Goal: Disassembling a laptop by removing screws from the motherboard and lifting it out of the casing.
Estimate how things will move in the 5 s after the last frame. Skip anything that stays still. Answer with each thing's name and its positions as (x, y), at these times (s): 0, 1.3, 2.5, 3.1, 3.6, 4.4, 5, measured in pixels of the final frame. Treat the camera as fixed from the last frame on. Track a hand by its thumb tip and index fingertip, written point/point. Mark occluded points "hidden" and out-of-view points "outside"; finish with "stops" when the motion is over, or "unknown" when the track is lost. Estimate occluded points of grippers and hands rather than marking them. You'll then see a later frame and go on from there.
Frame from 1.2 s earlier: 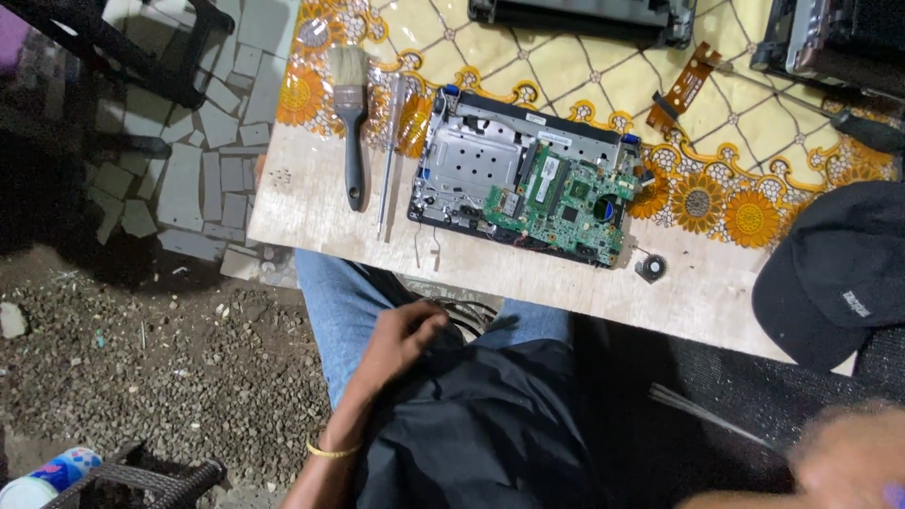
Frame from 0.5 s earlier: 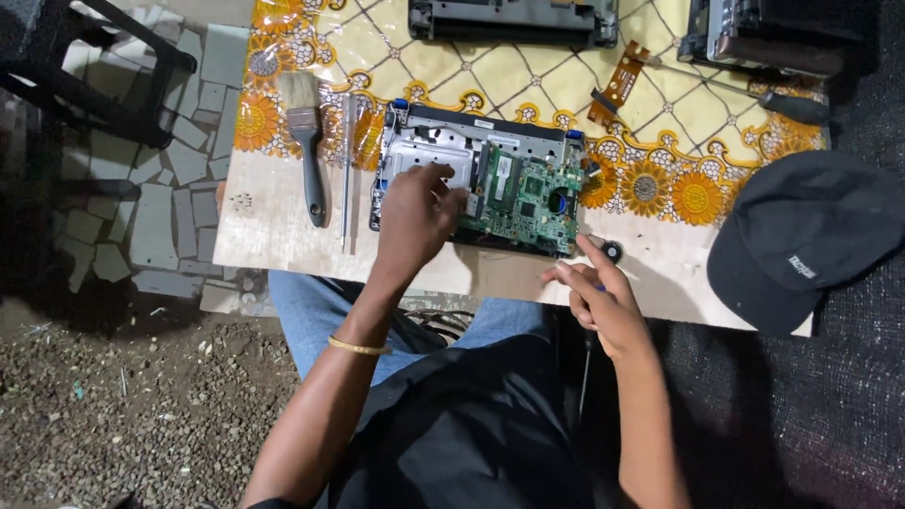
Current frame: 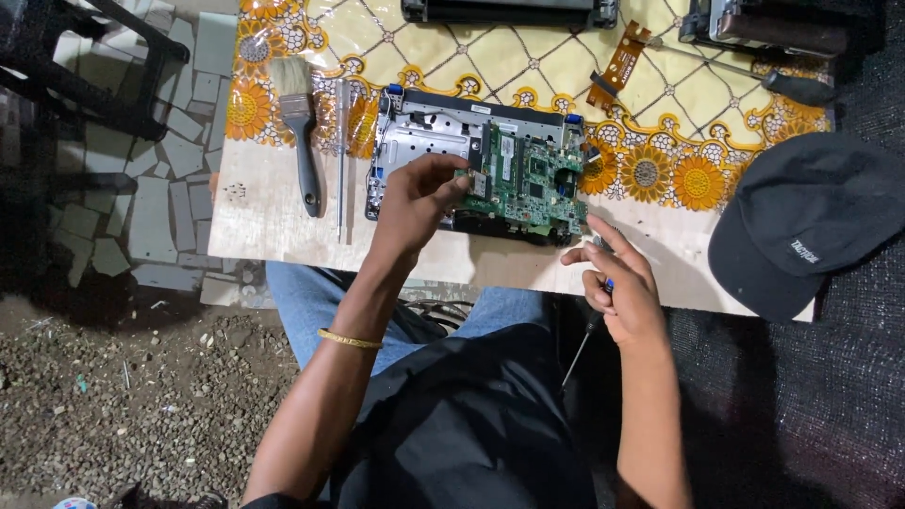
green laptop motherboard: (526, 184) (655, 161) (635, 206) (684, 202) (566, 175) (303, 201) (295, 219)
thin screwdriver with blue and black handle: (591, 325) (629, 305) (618, 332) (641, 335) (582, 308) (623, 331) (599, 338)
small black speaker with wire: hidden (514, 262) (454, 248) stops
left hand: (471, 180)/(470, 163) (464, 264)/(468, 227) (389, 241)/(390, 224) (400, 287)/(408, 284) (412, 269)/(420, 259) (244, 249)/(244, 221) (235, 264)/(232, 243)
right hand: (591, 247)/(590, 219) (685, 216)/(688, 212) (666, 257)/(667, 254) (719, 257)/(716, 253) (618, 232)/(603, 205) (603, 238)/(585, 232) (571, 259)/(570, 221)

